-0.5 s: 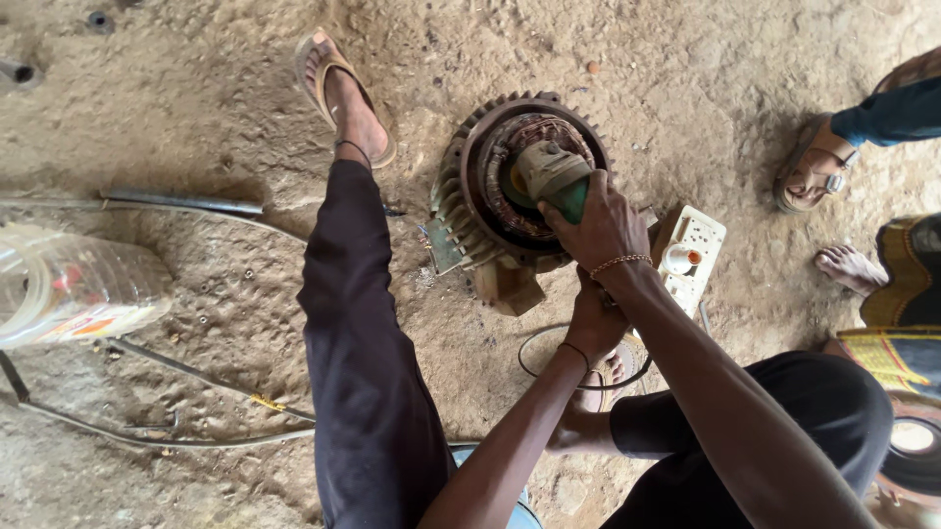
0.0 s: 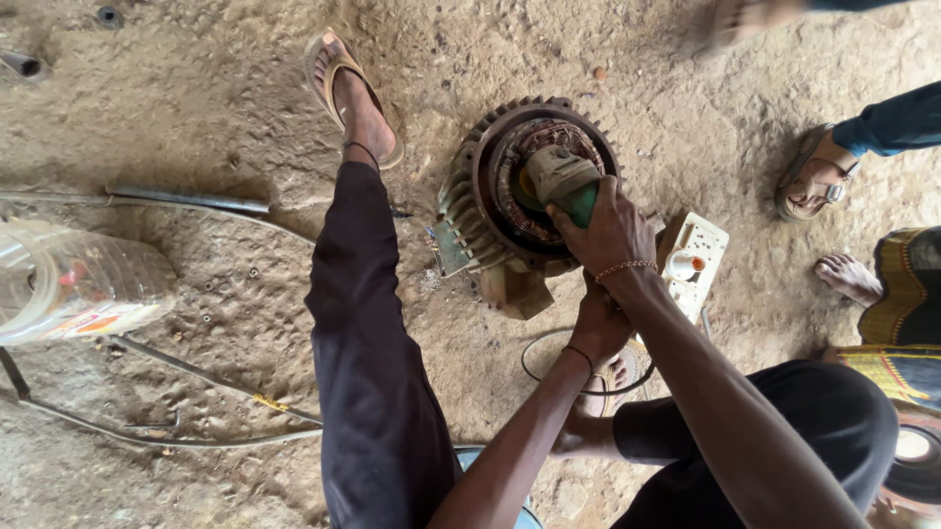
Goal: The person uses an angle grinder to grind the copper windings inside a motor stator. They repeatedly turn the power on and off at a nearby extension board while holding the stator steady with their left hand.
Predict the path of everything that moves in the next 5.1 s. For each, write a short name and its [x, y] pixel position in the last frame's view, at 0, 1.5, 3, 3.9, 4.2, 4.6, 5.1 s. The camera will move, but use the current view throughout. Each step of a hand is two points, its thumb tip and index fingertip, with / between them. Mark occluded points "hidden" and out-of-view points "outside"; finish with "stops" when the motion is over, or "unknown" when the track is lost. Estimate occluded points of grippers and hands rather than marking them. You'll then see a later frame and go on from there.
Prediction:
green angle grinder: [579, 203] [569, 204] [566, 199] [564, 198] [564, 196] [563, 195] [626, 219]
left hand: [654, 298]/[613, 254] [639, 295]/[618, 259] [632, 285]/[618, 254] [629, 288]/[614, 260] [626, 287]/[609, 256] [623, 289]/[610, 263] [688, 337]/[638, 273]
right hand: [551, 212]/[603, 189] [536, 209]/[593, 190] [533, 206]/[592, 182] [531, 208]/[594, 171] [530, 205]/[595, 169] [530, 205]/[594, 170] [596, 225]/[639, 216]

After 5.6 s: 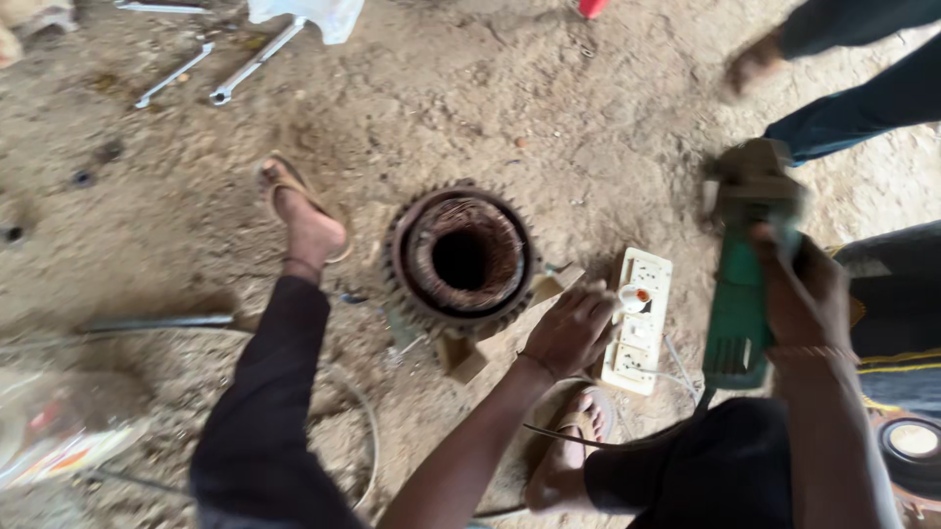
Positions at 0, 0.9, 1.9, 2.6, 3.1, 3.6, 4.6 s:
green angle grinder: [750, 257] [799, 272] [559, 262] [537, 242] [536, 237] [531, 238] [518, 241]
finned motor stator with copper windings: [462, 262] [482, 241] stops
left hand: [620, 324]/[616, 301] [620, 194]/[606, 188] [620, 346]/[597, 308] [611, 319]/[600, 296] [612, 315]/[605, 297] [607, 316]/[599, 292] [592, 319]/[589, 312]
right hand: [758, 235]/[754, 246] [849, 259]/[799, 246] [529, 264]/[569, 248] [509, 250]/[549, 219] [512, 250]/[550, 226] [506, 249]/[547, 232] [494, 252]/[541, 212]

